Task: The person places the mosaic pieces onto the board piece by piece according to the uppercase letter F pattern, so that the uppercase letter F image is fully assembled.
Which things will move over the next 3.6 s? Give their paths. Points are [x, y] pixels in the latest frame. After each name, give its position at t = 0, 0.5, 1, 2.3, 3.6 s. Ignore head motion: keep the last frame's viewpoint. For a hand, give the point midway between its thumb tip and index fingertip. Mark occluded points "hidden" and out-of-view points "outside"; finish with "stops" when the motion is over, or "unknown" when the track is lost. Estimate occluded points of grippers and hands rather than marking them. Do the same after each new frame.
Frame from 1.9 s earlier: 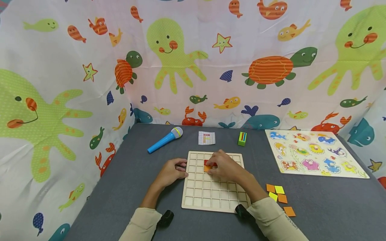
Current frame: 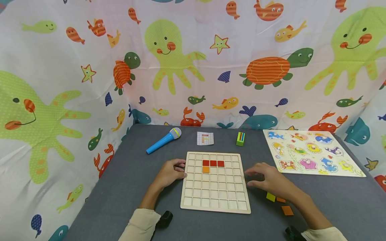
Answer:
orange square tile: [269, 187] [269, 187] [269, 187] [268, 185] [242, 182]
right hand: [246, 177] [258, 180] [265, 185] [266, 186] [241, 181]

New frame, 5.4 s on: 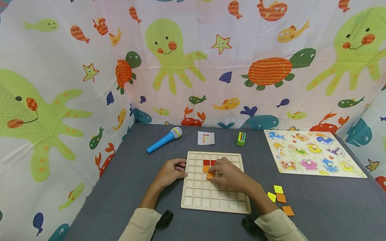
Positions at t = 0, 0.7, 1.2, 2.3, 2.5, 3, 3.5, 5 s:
right hand: [211, 176] [208, 176] [208, 176] [222, 179] [229, 180] [250, 184] [269, 191] [286, 207]

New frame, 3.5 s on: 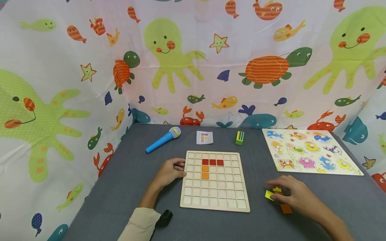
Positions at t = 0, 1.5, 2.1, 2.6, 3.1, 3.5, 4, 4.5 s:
orange square tile: [286, 209] [286, 210] [286, 210] [282, 206] [271, 199] [257, 195] [237, 190] [224, 188]
right hand: [267, 189] [284, 205] [284, 207] [280, 204] [269, 198] [254, 194] [236, 189] [223, 188]

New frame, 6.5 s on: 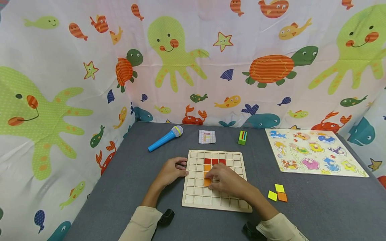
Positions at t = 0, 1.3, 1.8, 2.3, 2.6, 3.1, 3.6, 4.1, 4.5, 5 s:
orange square tile: [282, 197] hidden hidden hidden [282, 196] [282, 198] [282, 197] [273, 194] [260, 191] [242, 189]
right hand: [208, 182] [243, 185] [260, 187] [275, 190] [278, 192] [279, 196] [279, 196] [269, 192] [257, 189] [240, 188]

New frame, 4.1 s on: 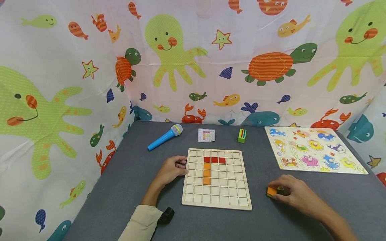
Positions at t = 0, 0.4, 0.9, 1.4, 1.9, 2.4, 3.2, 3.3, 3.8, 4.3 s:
orange square tile: [272, 191] [259, 189] [242, 187] [228, 188] [219, 188] [213, 189] [208, 189] stops
right hand: [268, 190] [256, 187] [239, 186] [226, 187] [218, 188] [211, 188] [207, 188] stops

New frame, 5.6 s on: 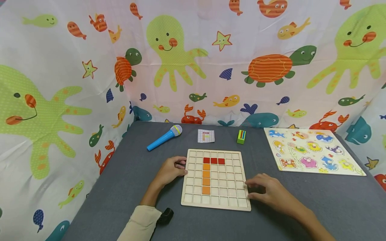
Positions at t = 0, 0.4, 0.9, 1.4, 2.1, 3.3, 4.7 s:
yellow square tile: [271, 194] [271, 194] [271, 194] [272, 194] [270, 194] [235, 185] [217, 178]
right hand: [246, 189] [260, 188] [268, 192] [269, 193] [268, 194] [236, 185] [218, 178]

